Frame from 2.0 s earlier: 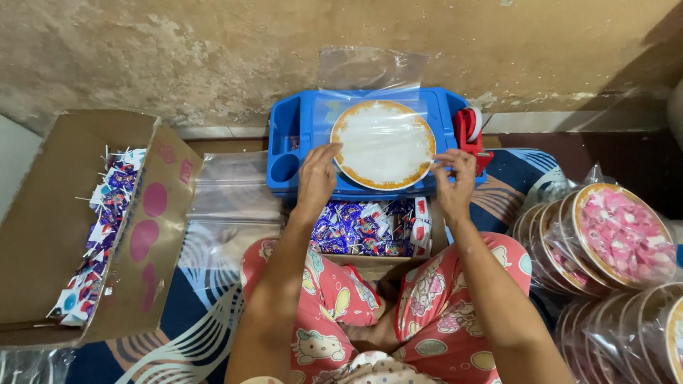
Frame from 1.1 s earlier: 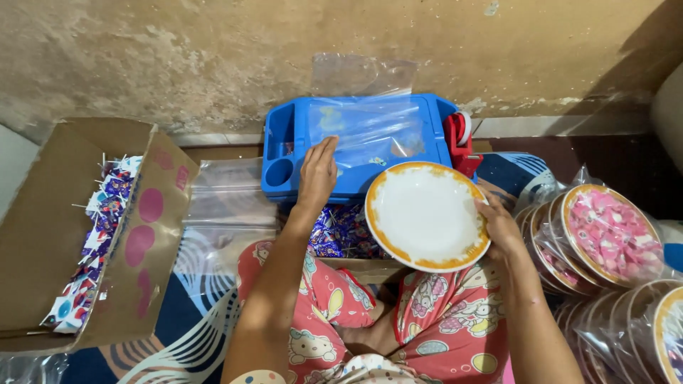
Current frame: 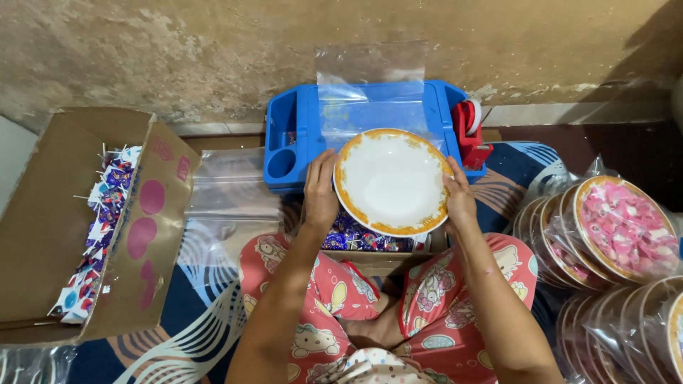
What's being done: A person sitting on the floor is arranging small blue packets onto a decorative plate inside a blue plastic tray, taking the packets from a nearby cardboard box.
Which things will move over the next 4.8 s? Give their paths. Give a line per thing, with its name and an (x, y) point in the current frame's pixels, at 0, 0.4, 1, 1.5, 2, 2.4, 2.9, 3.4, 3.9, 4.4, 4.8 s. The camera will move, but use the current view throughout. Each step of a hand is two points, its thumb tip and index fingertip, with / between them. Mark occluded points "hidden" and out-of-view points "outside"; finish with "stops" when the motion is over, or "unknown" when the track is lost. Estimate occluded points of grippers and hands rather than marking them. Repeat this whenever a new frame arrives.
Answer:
white plate with orange rim: (393, 181) (385, 170) (380, 144) stops
blue lollipop packet: hidden hidden hidden hidden hidden hidden hidden hidden (352, 213) (366, 161) (364, 137)
blue lollipop packet: hidden hidden hidden hidden hidden hidden hidden hidden (389, 217) (399, 159) (386, 126)
left hand: (341, 170)/(339, 154) (337, 169)/(325, 155) (323, 155)/(327, 134) (327, 209)/(333, 212) (341, 230)/(339, 211) (353, 213)/(344, 210) (319, 204)/(315, 201) (328, 226)/(324, 212) (337, 225)/(339, 226) (360, 173)/(353, 165) (346, 154)/(340, 156)
right hand: (443, 177)/(446, 158) (438, 167)/(445, 152) (428, 143)/(439, 131) (427, 198)/(419, 206) (400, 230)/(414, 218) (399, 207)/(398, 204) (406, 221)/(412, 210) (407, 228)/(411, 216) (402, 228)/(402, 224) (409, 167)/(408, 167) (420, 147)/(418, 142)

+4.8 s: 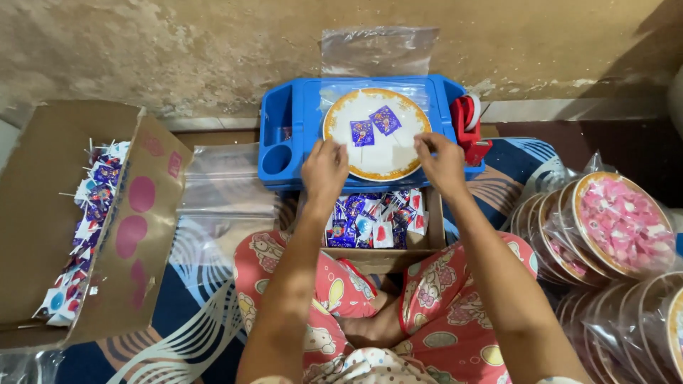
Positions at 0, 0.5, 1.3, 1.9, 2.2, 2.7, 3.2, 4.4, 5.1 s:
blue lollipop packet: hidden hidden hidden hidden (339, 210) (340, 174) (374, 148) (364, 135) (364, 135)
blue lollipop packet: hidden hidden hidden hidden (393, 201) (402, 161) (404, 126) (389, 132) (389, 132)
left hand: (343, 149)/(337, 151) (325, 223)/(316, 203) (329, 210)/(331, 201) (325, 226)/(322, 224) (329, 232)/(329, 230) (315, 195)/(321, 192) (365, 169)/(363, 165) (319, 209)/(319, 207) (334, 216)/(340, 216)
right hand: (418, 143)/(416, 137) (410, 207)/(413, 204) (398, 213)/(405, 200) (403, 219)/(401, 216) (408, 214)/(405, 212) (423, 181)/(423, 178) (415, 145)/(415, 146) (412, 213)/(405, 195) (409, 217)/(413, 212)

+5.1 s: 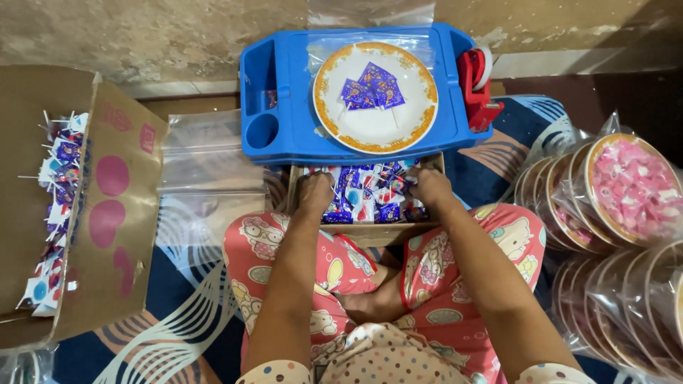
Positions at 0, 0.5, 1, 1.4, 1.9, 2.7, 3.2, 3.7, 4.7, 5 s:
blue lollipop packet: hidden hidden hidden (345, 179) (357, 158) (366, 121) (370, 106) (367, 95) stops
blue lollipop packet: hidden hidden hidden (385, 185) (413, 129) (409, 108) (408, 85) (399, 90) stops
left hand: (329, 188)/(334, 188) (334, 193)/(330, 192) (327, 192)/(327, 187) (331, 192)/(334, 191) (327, 179)/(334, 180) (349, 137)/(351, 137) (359, 130)/(356, 127) (324, 136)/(316, 149) (330, 195)/(328, 190) (330, 196)/(327, 194)
right hand: (409, 187)/(413, 181) (416, 178)/(403, 179) (403, 195)/(408, 194) (395, 182)/(392, 179) (437, 143)/(429, 130) (427, 119)/(432, 119) (418, 101)/(421, 103) (429, 140)/(426, 154) (414, 191)/(415, 193) (413, 194)/(414, 197)

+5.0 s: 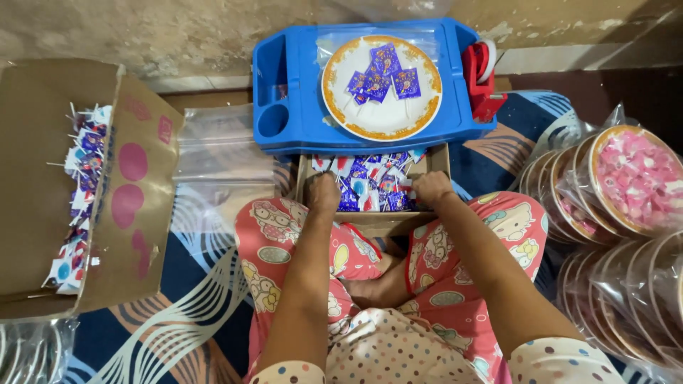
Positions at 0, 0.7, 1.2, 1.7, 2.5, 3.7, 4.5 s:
blue lollipop packet: hidden (349, 170) (358, 118) (375, 96) (371, 83) stops
blue lollipop packet: hidden (416, 163) (401, 95) (408, 78) (404, 83) stops
blue lollipop packet: hidden hidden hidden hidden hidden (399, 166) (409, 152)
left hand: (340, 188)/(337, 185) (323, 192)/(329, 191) (345, 143)/(350, 144) (373, 120)/(374, 124) (326, 170)/(332, 170) (343, 169)/(341, 169) (337, 184)/(338, 183)
right hand: (421, 187)/(422, 191) (449, 176)/(438, 181) (410, 107)/(407, 112) (422, 88)/(419, 92) (418, 163)/(413, 161) (419, 176)/(417, 179) (427, 178)/(427, 180)

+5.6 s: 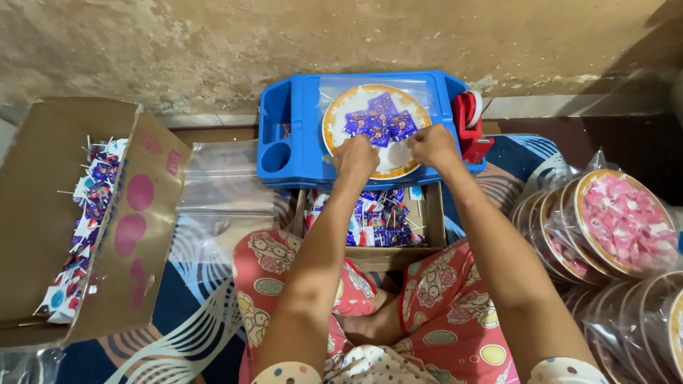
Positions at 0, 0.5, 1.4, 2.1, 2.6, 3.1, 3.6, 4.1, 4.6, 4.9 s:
blue lollipop packet: hidden hidden hidden hidden (342, 201) (364, 159) (371, 139) (369, 128) stops
blue lollipop packet: hidden hidden hidden hidden (396, 204) (410, 135) (407, 124) (400, 142) stops
left hand: (375, 151)/(371, 150) (339, 202)/(331, 209) (333, 216)/(339, 205) (336, 214)/(339, 210) (325, 223)/(326, 227) (356, 180)/(357, 182) (367, 159)/(367, 160) (343, 207)/(343, 208) (334, 213)/(333, 215) (343, 214)/(337, 218)
right hand: (412, 141)/(411, 143) (419, 201)/(415, 207) (395, 201)/(406, 203) (405, 199)/(405, 198) (422, 219)/(416, 206) (424, 147)/(423, 146) (425, 134)/(425, 131) (423, 187)/(415, 185) (389, 202)/(389, 198) (388, 207)/(392, 208)

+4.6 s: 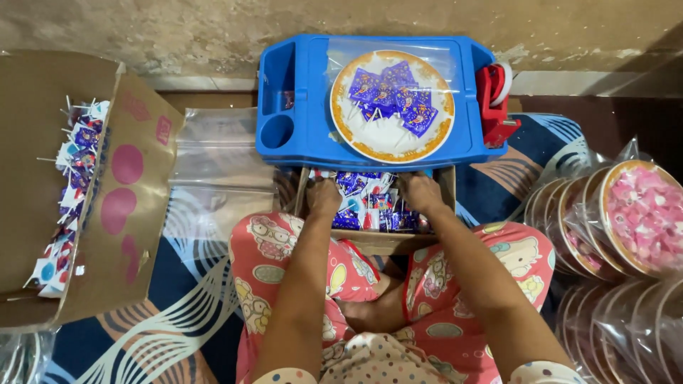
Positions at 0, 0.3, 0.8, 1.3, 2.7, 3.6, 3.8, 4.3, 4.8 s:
blue lollipop packet: hidden hidden (368, 184) (363, 156) (376, 97) (376, 97) (376, 97) (376, 97) hidden
blue lollipop packet: hidden hidden (395, 180) (414, 139) (411, 103) (411, 103) (411, 103) (411, 103) hidden
blue lollipop packet: hidden hidden hidden hidden hidden hidden (346, 187) (349, 189) (360, 163)
blue lollipop packet: hidden hidden hidden hidden hidden hidden hidden (411, 204) (412, 123)
left hand: (337, 190)/(335, 193) (347, 193)/(340, 196) (350, 198)/(353, 193) (338, 185)/(342, 182) (332, 195)/(337, 192) (335, 181)/(336, 178) (332, 192)/(335, 190) (335, 208)/(328, 206) (344, 189)/(348, 185)
right hand: (396, 182)/(397, 178) (394, 186)/(398, 187) (413, 199)/(416, 193) (442, 169)/(445, 169) (406, 197)/(407, 195) (405, 191)/(399, 189) (408, 203)/(415, 200) (435, 211)/(447, 200) (415, 151)/(419, 150)

